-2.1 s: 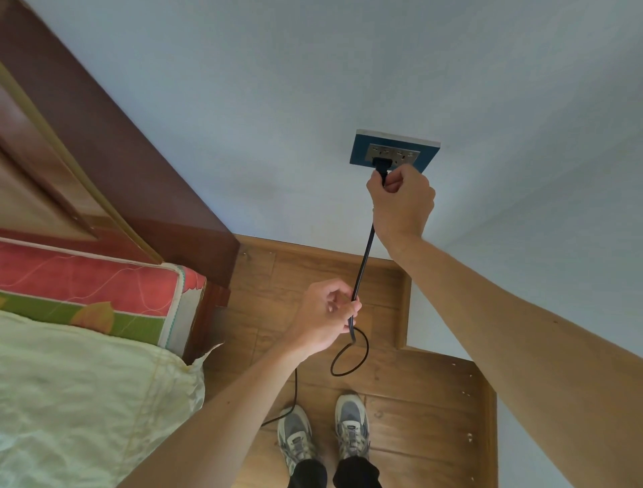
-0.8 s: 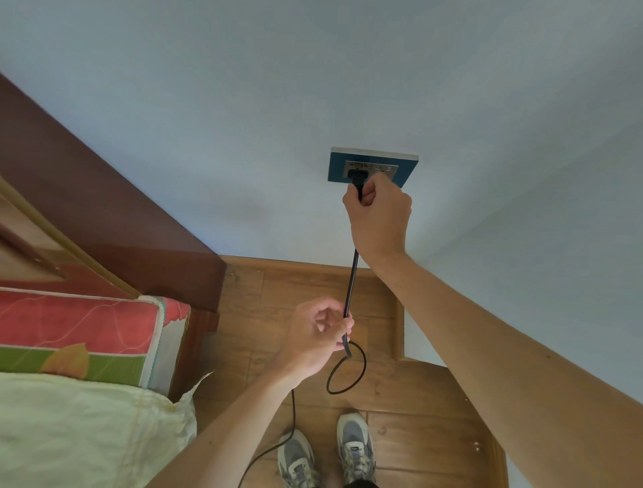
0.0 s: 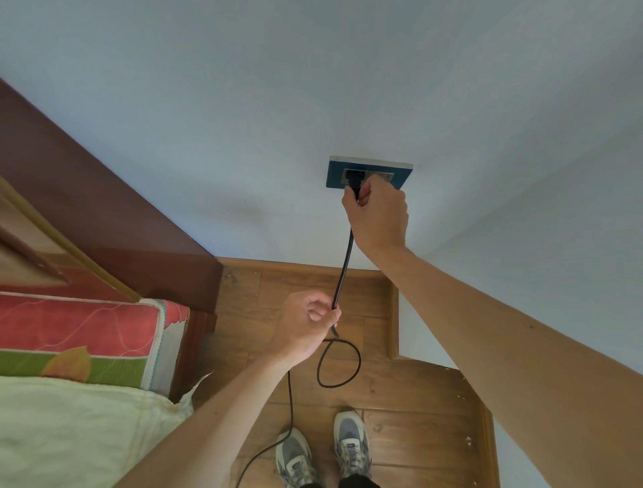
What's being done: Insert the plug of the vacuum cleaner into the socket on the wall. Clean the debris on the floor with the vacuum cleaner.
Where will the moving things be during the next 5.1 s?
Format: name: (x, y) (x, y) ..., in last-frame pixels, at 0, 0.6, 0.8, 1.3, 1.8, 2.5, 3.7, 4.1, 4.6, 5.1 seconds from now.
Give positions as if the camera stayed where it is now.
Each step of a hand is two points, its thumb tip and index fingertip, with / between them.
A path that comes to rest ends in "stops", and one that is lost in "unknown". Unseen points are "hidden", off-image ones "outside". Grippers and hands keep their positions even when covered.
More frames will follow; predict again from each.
black power plug with cord: (355, 180) (377, 145) (377, 145) hidden hidden hidden hidden hidden hidden hidden
left hand: (340, 312)/(341, 313) (178, 141)/(123, 104) outside unknown
right hand: (350, 187)/(359, 203) (292, 9)/outside unknown

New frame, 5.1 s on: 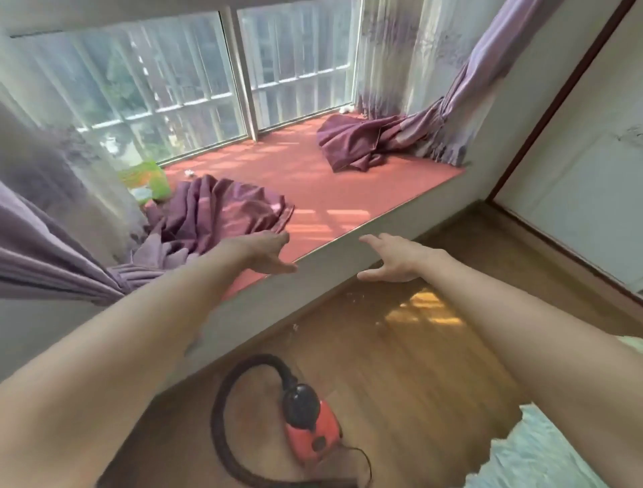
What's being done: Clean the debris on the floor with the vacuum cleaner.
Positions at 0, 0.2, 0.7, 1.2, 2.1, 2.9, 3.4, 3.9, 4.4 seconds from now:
black ribbed vacuum hose with nozzle: (286, 484) (286, 484) (286, 484) (286, 484) (286, 484) outside outside (297, 439) (238, 432)
left hand: (296, 266)/(282, 240) (289, 325)/(275, 302) (278, 420)/(271, 401) (259, 460)/(254, 445) outside/(281, 486) outside/(279, 482) outside (286, 473)/(280, 455) (256, 473)/(254, 469)
right hand: (357, 274)/(362, 235) (337, 331)/(342, 297) (320, 426)/(328, 401) (298, 467)/(309, 444) outside outside (314, 485)/outside (299, 428)/(307, 412) (237, 434)/(235, 402)

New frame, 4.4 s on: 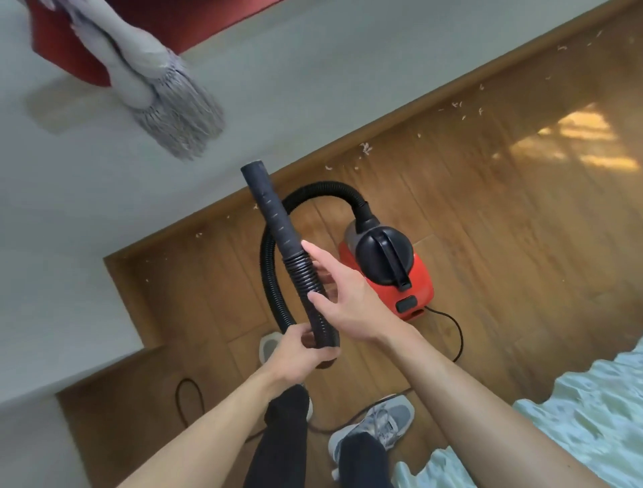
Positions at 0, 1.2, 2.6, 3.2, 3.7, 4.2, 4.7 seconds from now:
black ribbed vacuum hose with nozzle: (308, 287) (188, 294) (238, 291) (267, 286) (287, 283) (291, 287) (251, 284)
left hand: (342, 349)/(335, 339) (225, 321)/(164, 299) (261, 301)/(241, 277) (288, 298)/(272, 272) (308, 298)/(295, 272) (310, 301)/(297, 273) (279, 303)/(262, 274)
right hand: (311, 293)/(305, 240) (174, 291)/(158, 278) (365, 299)/(384, 305) (371, 287)/(398, 298) (365, 279)/(398, 300) (368, 290)/(405, 302) (245, 258)/(253, 236)

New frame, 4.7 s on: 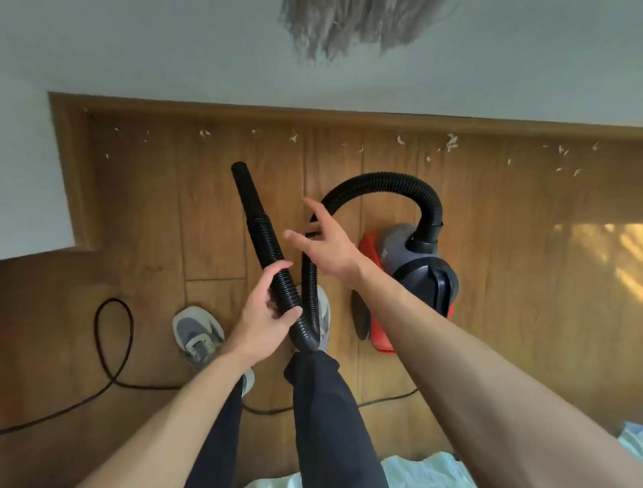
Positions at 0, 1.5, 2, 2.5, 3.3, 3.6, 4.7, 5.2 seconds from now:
black ribbed vacuum hose with nozzle: (275, 267) (132, 234) (123, 208) (136, 213) (149, 212) (166, 209) (234, 210) (255, 211)
left hand: (301, 309)/(297, 262) (150, 245)/(106, 209) (140, 221)/(103, 185) (149, 224)/(114, 188) (162, 225)/(135, 187) (176, 223)/(155, 183) (237, 223)/(236, 184) (258, 228)/(262, 187)
right hand: (284, 230)/(301, 198) (109, 216)/(100, 191) (99, 187)/(84, 160) (114, 190)/(105, 165) (133, 189)/(128, 163) (151, 185)/(151, 159) (239, 181)/(245, 158) (264, 180)/(275, 160)

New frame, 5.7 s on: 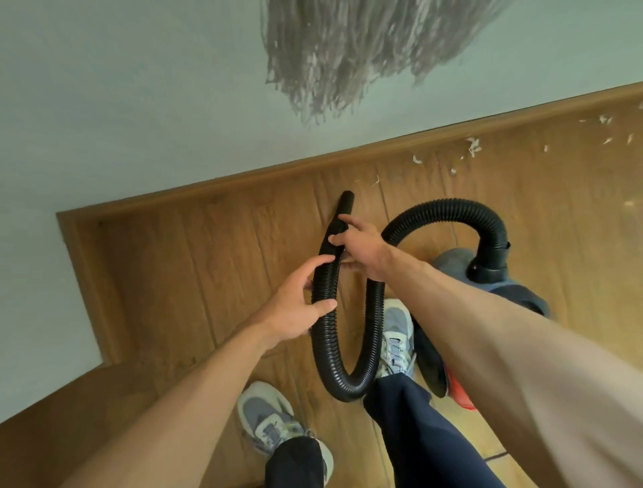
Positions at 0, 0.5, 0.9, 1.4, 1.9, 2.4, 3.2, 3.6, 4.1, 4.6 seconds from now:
black ribbed vacuum hose with nozzle: (325, 280) (359, 268) (388, 247) (435, 229) (470, 229) (432, 208) (463, 205) (463, 191) (475, 174) (513, 170)
red and black vacuum cleaner body: (477, 287) (477, 287) (477, 287) (507, 313) (600, 274) outside stops
left hand: (336, 301)/(339, 254) (371, 293)/(382, 248) (398, 269)/(413, 227) (446, 252)/(464, 212) (485, 252)/(500, 216) (448, 237)/(460, 190) (478, 226)/(499, 190) (475, 211)/(499, 177) (492, 189)/(511, 160) (531, 188)/(551, 158)
right hand: (330, 242)/(337, 216) (366, 234)/(369, 208) (397, 215)/(402, 191) (443, 201)/(447, 180) (477, 205)/(479, 185) (434, 181)/(433, 163) (474, 184)/(478, 172) (475, 171)/(481, 161) (487, 156)/(489, 146) (517, 145)/(519, 140)

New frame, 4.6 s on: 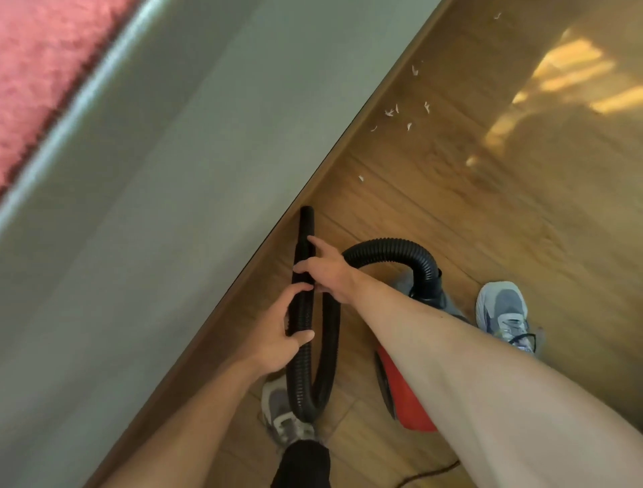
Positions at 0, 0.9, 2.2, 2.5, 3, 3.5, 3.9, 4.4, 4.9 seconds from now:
black ribbed vacuum hose with nozzle: (300, 304) (385, 257) (403, 198) (400, 206) (414, 223) (401, 218) (403, 182) (436, 173) (423, 150)
red and black vacuum cleaner body: (407, 377) (476, 313) (475, 280) (475, 280) (475, 280) (475, 280) (491, 255) (515, 242) (519, 237)
left hand: (312, 331)/(315, 284) (404, 276)/(405, 232) (420, 213)/(426, 175) (419, 221)/(425, 182) (443, 240)/(439, 193) (427, 231)/(423, 192) (423, 194)/(425, 159) (454, 184)/(461, 155) (437, 162)/(454, 126)
right hand: (295, 270)/(307, 238) (378, 223)/(380, 197) (401, 164)/(404, 148) (394, 176)/(395, 159) (399, 196)/(391, 181) (388, 187)/(387, 169) (395, 154)/(395, 137) (430, 147)/(430, 131) (422, 125)/(424, 113)

